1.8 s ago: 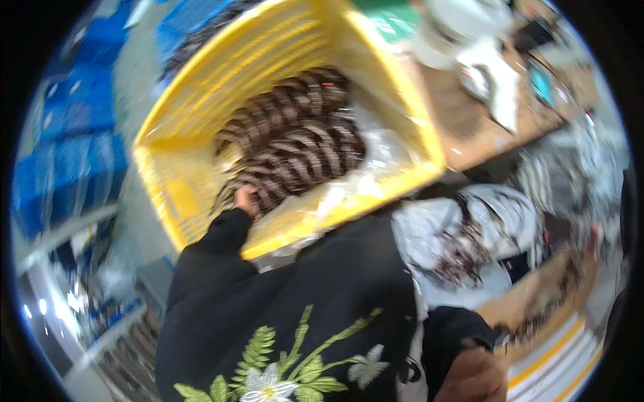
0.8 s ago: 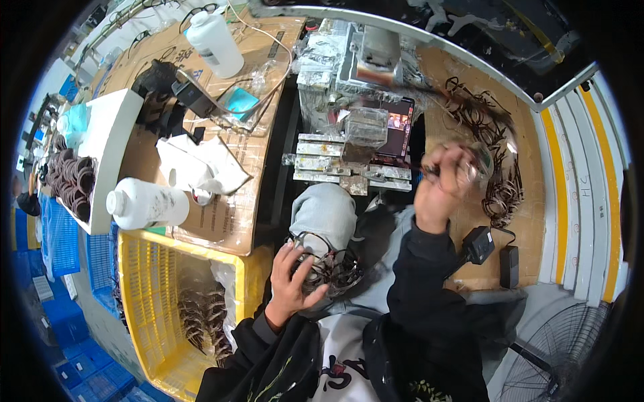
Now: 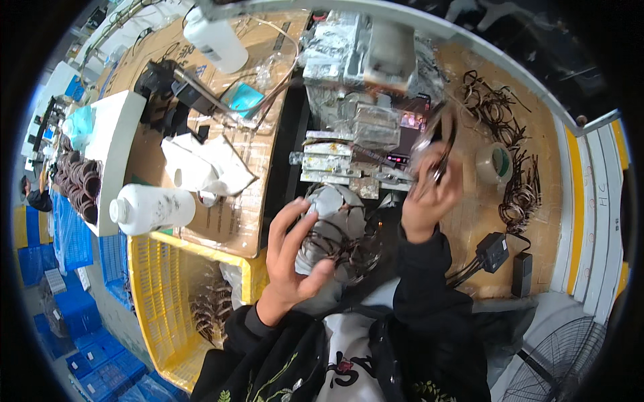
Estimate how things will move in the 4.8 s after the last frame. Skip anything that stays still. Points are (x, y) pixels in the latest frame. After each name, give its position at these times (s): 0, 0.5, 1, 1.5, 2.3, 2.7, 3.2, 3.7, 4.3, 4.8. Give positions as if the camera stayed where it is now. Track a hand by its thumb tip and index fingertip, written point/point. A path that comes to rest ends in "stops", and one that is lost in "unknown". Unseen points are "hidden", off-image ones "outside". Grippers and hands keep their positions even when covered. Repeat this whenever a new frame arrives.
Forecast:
bunch of tortoiseshell eyeglass frames: (428, 146) (279, 199) (267, 171) (247, 168) (234, 179) (237, 180) (254, 181) (238, 195) (308, 204) (263, 189)
tortoiseshell eyeglass frame: hidden (376, 229) (423, 100) (434, 116) hidden hidden hidden hidden hidden hidden
tortoiseshell eyeglass frame: hidden hidden hidden hidden (493, 137) (431, 95) (476, 159) (500, 256) (453, 332) (360, 342)
left hand: (333, 254)/(317, 213) (308, 208)/(302, 186) (310, 176)/(305, 162) (252, 179)/(290, 140) (282, 180)/(257, 148) (276, 184)/(272, 161) (314, 192)/(307, 180) (294, 212)/(290, 195) (417, 241)/(386, 203) (339, 188)/(343, 191)
right hand: (412, 157)/(415, 152) (390, 198)/(391, 192) (431, 113)/(421, 108) (432, 137)/(429, 124) (468, 147)/(461, 144) (427, 113)/(421, 106) (448, 146)/(444, 149) (482, 204)/(473, 202) (449, 268)/(453, 264) (375, 281)/(398, 299)

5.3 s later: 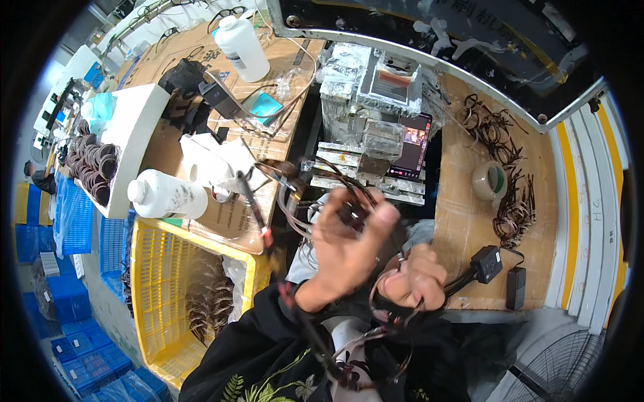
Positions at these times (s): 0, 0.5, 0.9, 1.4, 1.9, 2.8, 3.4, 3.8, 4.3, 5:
bunch of tortoiseshell eyeglass frames: (314, 196) (317, 186) (213, 190) (254, 174) (310, 191) (296, 198) (290, 198) (318, 169) (393, 239) (413, 238)
tortoiseshell eyeglass frame: (377, 327) (385, 317) (435, 121) (431, 117) (413, 232) (505, 223) hidden hidden hidden hidden
small stack of tortoiseshell eyeglass frames: hidden hidden hidden hidden hidden (511, 225) (522, 231) (547, 288) (456, 329) (431, 306)
left hand: (390, 211)/(375, 199) (381, 208)/(361, 196) (190, 205)/(228, 163) (227, 185)/(286, 178) (332, 216)/(338, 173) (328, 216)/(324, 184) (323, 214)/(320, 187) (341, 208)/(348, 188) (410, 260)/(419, 262) (417, 264)/(443, 260)
right hand: (389, 262)/(406, 273) (394, 256)/(411, 265) (429, 140)/(424, 139) (424, 130)/(420, 129) (379, 217)/(384, 209) (501, 232)/(507, 233) (528, 239)/(531, 237) (555, 295)/(555, 287) (449, 367)/(434, 360) (419, 358)/(407, 350)

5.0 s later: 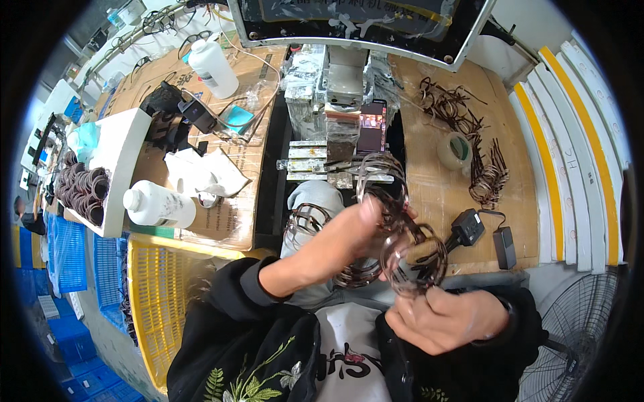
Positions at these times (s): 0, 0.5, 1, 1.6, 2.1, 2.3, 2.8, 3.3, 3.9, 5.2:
bunch of tortoiseshell eyeglass frames: (377, 191) (232, 193) (225, 200) (240, 186) (266, 170) (267, 163) (223, 192) (233, 199) (273, 186) (246, 216)
tortoiseshell eyeglass frame: hidden (346, 234) (403, 178) (383, 100) (333, 169) (318, 192) hidden hidden hidden hidden
tortoiseshell eyeglass frame: hidden hidden hidden hidden hidden hidden (340, 209) (383, 97) (354, 190) hidden
tortoiseshell eyeglass frame: hidden hidden hidden hidden hidden hidden (320, 233) (320, 233) hidden (308, 252)
left hand: (380, 203)/(414, 213) (256, 224)/(258, 156) (261, 206)/(218, 168) (263, 179)/(242, 157) (227, 155)/(278, 137) (315, 183)/(267, 126) (165, 182)/(214, 141) (189, 204)/(229, 152) (240, 166)/(279, 153) (309, 253)/(274, 207)
right hand: (415, 310)/(401, 302) (371, 228)/(376, 210) (420, 179)/(418, 170) (380, 115)/(377, 115) (360, 167)/(357, 157) (332, 178)/(330, 168) (361, 190)/(362, 187) (386, 111)/(378, 110) (381, 181)/(376, 173) (332, 235)/(332, 222)

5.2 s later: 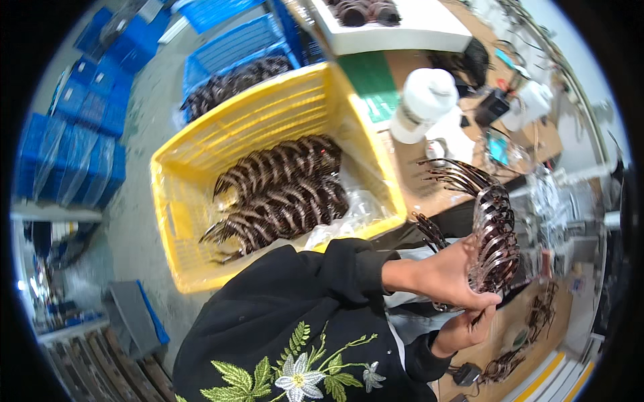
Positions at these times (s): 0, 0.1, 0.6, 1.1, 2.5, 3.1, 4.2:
bunch of tortoiseshell eyeglass frames: (491, 233) (458, 220) (204, 187) hidden hidden hidden hidden
tortoiseshell eyeglass frame: (448, 281) (439, 290) (457, 277) (437, 289) hidden hidden hidden
bunch of dark eyeglass frames: hidden hidden hidden hidden (285, 374) (292, 374) (303, 391)
left hand: (492, 306)/(509, 259) (464, 281)/(478, 228) (230, 183)/(226, 181) (333, 143)/(325, 146) (411, 248)/(408, 231) (426, 353)/(439, 352) (315, 395)/(320, 397)
right hand: (481, 300)/(483, 292) (478, 294)/(483, 282) (459, 301)/(467, 298) (439, 308)/(450, 302) outside (296, 370)/(294, 371) (291, 388)/(292, 390)

